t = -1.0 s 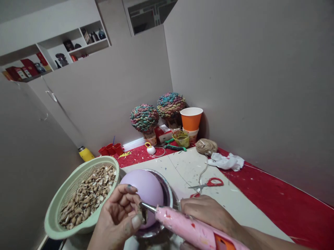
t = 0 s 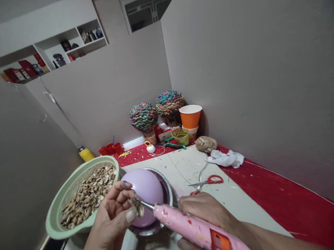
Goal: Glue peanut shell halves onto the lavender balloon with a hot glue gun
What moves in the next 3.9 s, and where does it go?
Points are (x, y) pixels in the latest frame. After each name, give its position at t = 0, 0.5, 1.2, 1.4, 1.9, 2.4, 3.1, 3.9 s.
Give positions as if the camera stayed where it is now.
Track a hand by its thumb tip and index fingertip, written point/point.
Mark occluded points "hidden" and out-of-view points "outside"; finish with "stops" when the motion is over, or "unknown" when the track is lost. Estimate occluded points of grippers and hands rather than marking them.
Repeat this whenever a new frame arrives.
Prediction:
pink hot glue gun: (194, 228) (197, 231) (198, 234) (197, 234) (197, 232) (194, 229) (195, 225) (194, 189)
peanut shell half: (138, 206) (135, 203) (134, 198) (137, 200) (139, 199) (134, 198) (135, 200) (109, 192)
left hand: (136, 209)/(130, 185) (137, 206)/(128, 184) (134, 203)/(126, 183) (136, 204)/(127, 184) (137, 203)/(127, 185) (135, 200)/(122, 182) (138, 201)/(124, 182) (106, 195)/(95, 177)
right hand: (177, 234)/(194, 236) (175, 234)/(194, 237) (176, 235)/(190, 240) (177, 241)/(194, 238) (176, 233)/(196, 240) (174, 237)/(192, 237) (171, 228)/(189, 231) (175, 189)/(191, 194)

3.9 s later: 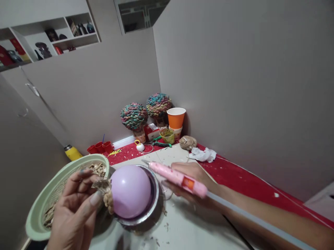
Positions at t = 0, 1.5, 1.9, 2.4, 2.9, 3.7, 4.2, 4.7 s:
pink hot glue gun: (177, 178) (177, 166) stops
lavender balloon: (130, 191) (133, 185) (137, 176) (140, 177) (134, 177) stops
peanut shell half: (102, 185) (65, 178) (90, 174) (107, 177) (119, 179) (126, 168) (129, 171) (130, 173)
left hand: (99, 188)/(87, 172) (65, 181)/(53, 169) (89, 176)/(81, 164) (107, 186)/(92, 171) (114, 191)/(116, 178) (124, 177)/(125, 171) (126, 181)/(130, 173) (117, 169)/(118, 157)
right hand: (162, 181)/(175, 185) (137, 191)/(127, 158) (144, 169)/(137, 149) (149, 167)/(139, 149) (133, 181)/(133, 149) (132, 184)/(132, 150) (135, 183)/(133, 150) (135, 185)/(134, 150)

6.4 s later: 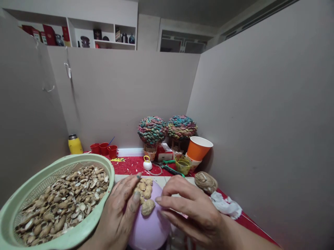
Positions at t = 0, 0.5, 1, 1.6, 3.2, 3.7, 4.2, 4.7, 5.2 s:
peanut shell half: (148, 207) (147, 206) (146, 206) (147, 207) hidden hidden (142, 214) (140, 213) (140, 213)
right hand: (167, 209)/(156, 205) (155, 219)/(144, 215) (154, 221)/(143, 217) (170, 211)/(161, 203) (138, 188)/(132, 182) (139, 188)/(135, 180) (140, 191)/(135, 184) (143, 190)/(135, 182) (147, 201)/(139, 175)

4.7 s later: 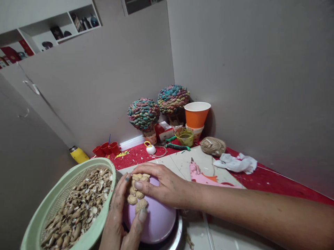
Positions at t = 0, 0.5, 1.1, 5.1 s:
pink hot glue gun: (201, 178) (201, 178) (201, 178) (175, 184)
lavender balloon: (150, 209) (146, 208) (145, 210) (143, 213)
peanut shell half: (141, 206) (141, 206) (140, 205) (120, 220)
left hand: (139, 206)/(127, 178) (139, 208)/(125, 180) (137, 208)/(122, 181) outside/(13, 217)
right hand: (135, 186)/(130, 178) (141, 195)/(133, 169) (140, 199)/(135, 171) (160, 190)/(154, 170)

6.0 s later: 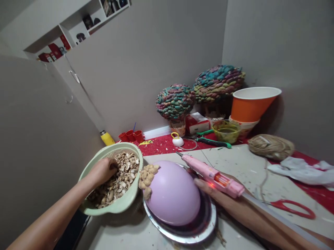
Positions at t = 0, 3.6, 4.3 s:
pink hot glue gun: (211, 175) (215, 186) (216, 175)
lavender balloon: (171, 193) (165, 198) (166, 194)
peanut shell half: (147, 193) (155, 194) (166, 185)
left hand: (121, 168)/(120, 163) (136, 165)/(129, 157) (144, 166)/(138, 159)
right hand: (194, 176)/(186, 159) (193, 199)/(190, 160) (192, 188)/(189, 158)

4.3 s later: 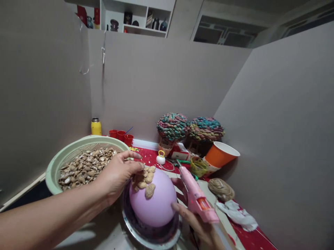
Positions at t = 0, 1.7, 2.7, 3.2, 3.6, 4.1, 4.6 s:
pink hot glue gun: (196, 194) (192, 195) (191, 196) (227, 200) outside outside (228, 245)
lavender balloon: (153, 197) (156, 199) (154, 199) (160, 207) stops
peanut shell half: (142, 169) (142, 186) (140, 189) (163, 229) outside outside outside
left hand: (148, 166)/(141, 158) (141, 186)/(145, 179) (137, 192)/(141, 179) unknown
right hand: (175, 199)/(176, 174) (175, 192)/(172, 176) (173, 193)/(171, 177) (199, 199)/(187, 188) outside outside outside

